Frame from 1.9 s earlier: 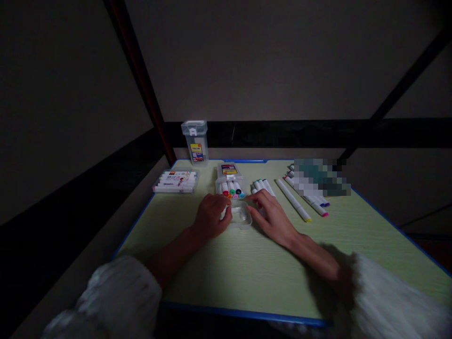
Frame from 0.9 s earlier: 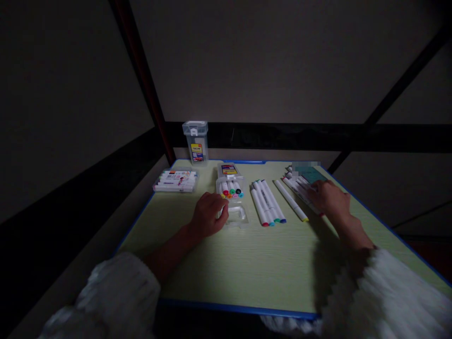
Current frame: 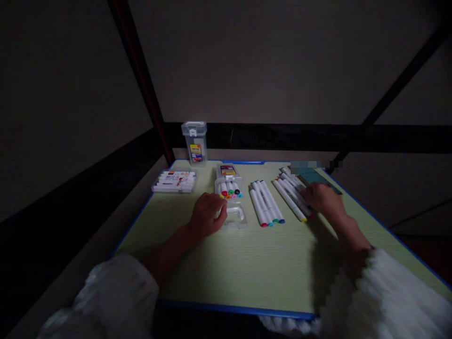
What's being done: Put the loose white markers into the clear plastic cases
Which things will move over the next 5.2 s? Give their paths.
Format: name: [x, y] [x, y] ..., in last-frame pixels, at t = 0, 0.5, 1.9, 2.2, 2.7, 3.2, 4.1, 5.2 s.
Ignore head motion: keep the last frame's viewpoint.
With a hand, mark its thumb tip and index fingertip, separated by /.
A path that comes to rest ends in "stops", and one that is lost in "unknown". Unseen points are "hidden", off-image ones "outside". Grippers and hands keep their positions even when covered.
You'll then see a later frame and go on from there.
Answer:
white marker with blue cap: [297, 190] [291, 189] [287, 193] [287, 193] [285, 191] [287, 192] [288, 177] [287, 182]
white marker with yellow cap: [289, 200] [285, 200] [275, 200] stops
white marker with pink cap: [295, 197] [289, 198] [280, 200] stops
white marker with purple cap: [299, 187] [295, 188] [291, 191] stops
left hand: [224, 206]/[227, 209] [216, 197]/[218, 201] [220, 201]/[222, 204] stops
right hand: [303, 191]/[307, 194] [297, 193]/[301, 194] [303, 191]/[306, 193] [301, 192]/[305, 196] [287, 198]/[293, 201] [288, 203]/[295, 206] [292, 184]/[297, 184] [291, 186]/[296, 185]

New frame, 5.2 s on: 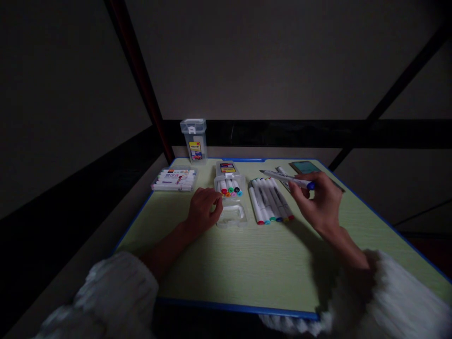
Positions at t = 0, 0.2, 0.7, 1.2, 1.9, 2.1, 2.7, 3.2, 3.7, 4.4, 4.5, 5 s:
white marker with blue cap: [288, 179] [283, 183] [284, 193] [271, 196] [244, 201] [240, 198] [233, 192] [230, 187] [229, 185] stops
left hand: [220, 199]/[223, 201] [220, 199]/[223, 201] [219, 200]/[223, 200] [219, 200]/[223, 200] [227, 209]/[234, 201] [229, 212]/[239, 201] [227, 205]/[234, 192] [226, 203]/[232, 186] [224, 201]/[231, 188] [224, 199]/[227, 183] [225, 199]/[227, 183] [220, 199]/[224, 195]
right hand: [293, 183]/[297, 183] [287, 189]/[292, 188] [289, 194]/[297, 194] [275, 206]/[278, 199] [249, 212]/[244, 204] [249, 213]/[241, 200] [242, 217]/[237, 198] [238, 219]/[234, 191] [236, 220]/[231, 192] [239, 219]/[231, 198] [238, 219]/[231, 200] [241, 220]/[243, 219]

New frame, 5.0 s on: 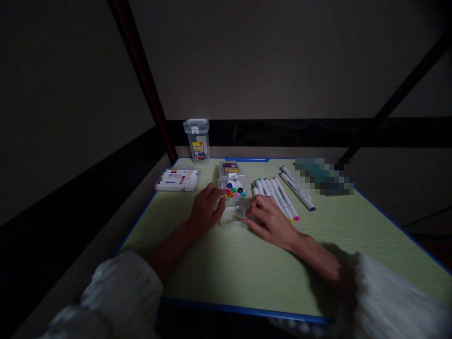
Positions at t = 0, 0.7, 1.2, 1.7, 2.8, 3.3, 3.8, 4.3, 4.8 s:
left hand: [223, 199]/[227, 195] [218, 194]/[222, 190] [217, 196]/[223, 192] [222, 204]/[227, 194] [233, 211]/[232, 187] [234, 209]/[231, 185] [237, 213]/[232, 187] [238, 209]/[232, 194] [239, 209]/[232, 196]
right hand: [244, 221]/[246, 220] [245, 222]/[250, 224] [247, 223]/[252, 226] [245, 226]/[243, 212] [248, 211]/[247, 187] [248, 209]/[247, 188] [248, 209]/[245, 189] [249, 208]/[245, 196] [248, 209]/[241, 198]

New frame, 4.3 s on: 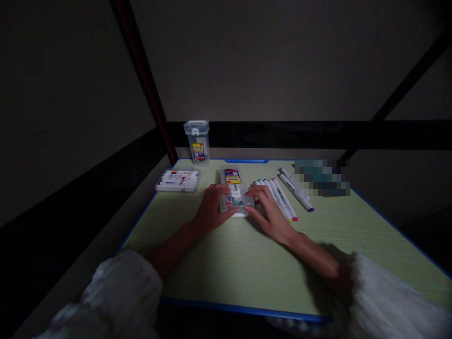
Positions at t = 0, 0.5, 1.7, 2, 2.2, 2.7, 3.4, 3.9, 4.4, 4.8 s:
left hand: [238, 209]/[231, 195] [238, 209]/[232, 197] [236, 205]/[232, 180] [236, 205]/[235, 183] [236, 205]/[234, 186] [237, 205]/[234, 195] [236, 205]/[234, 198] stops
right hand: [248, 208]/[244, 197] [247, 209]/[240, 199] [246, 205]/[237, 187] [246, 204]/[238, 187] [246, 204]/[240, 188] [247, 205]/[239, 192] [247, 206]/[237, 195] [247, 204]/[240, 189] [246, 205]/[236, 194] [246, 204]/[236, 195]

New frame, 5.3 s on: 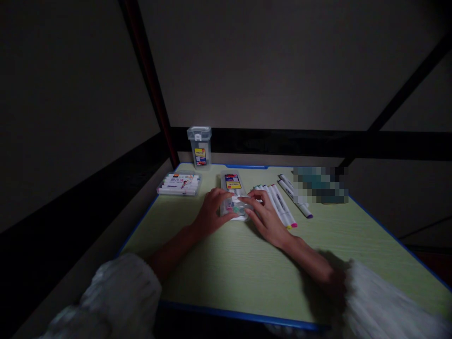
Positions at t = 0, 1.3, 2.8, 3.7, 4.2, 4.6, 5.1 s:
clear plastic case with markers inside: [234, 194] [246, 198] [266, 203] [245, 183] [241, 181] [202, 160] [171, 141]
left hand: [236, 213]/[235, 198] [213, 185]/[215, 180] [231, 224]/[247, 212] [250, 221]/[238, 186] [254, 208]/[231, 181] [216, 181]/[195, 162] [183, 153]/[163, 142]
right hand: [248, 211]/[239, 199] [271, 201]/[262, 191] [298, 176]/[281, 174] [246, 216]/[252, 185] [243, 219]/[254, 185] [243, 229]/[246, 196] [244, 236]/[243, 201]

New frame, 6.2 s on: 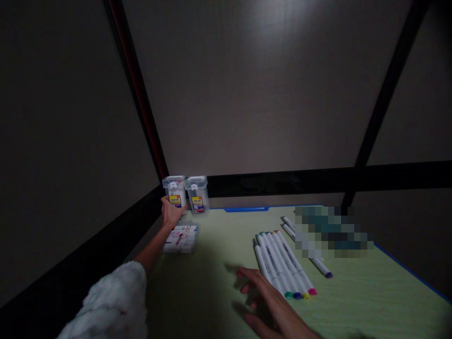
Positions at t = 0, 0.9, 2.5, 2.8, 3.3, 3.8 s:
empty clear plastic case: [198, 196] [198, 196] [199, 196] [198, 195] [204, 194] [239, 218]
left hand: [185, 205]/[170, 197] [187, 208]/[170, 200] [203, 200]/[184, 190] [207, 198]/[188, 193] [212, 197]/[195, 190] [231, 228]/[220, 201]
right hand: [256, 320]/[239, 272] [253, 319]/[238, 272] [253, 316]/[238, 271] [254, 319]/[238, 273] [254, 310]/[241, 269] [266, 271]/[269, 239]

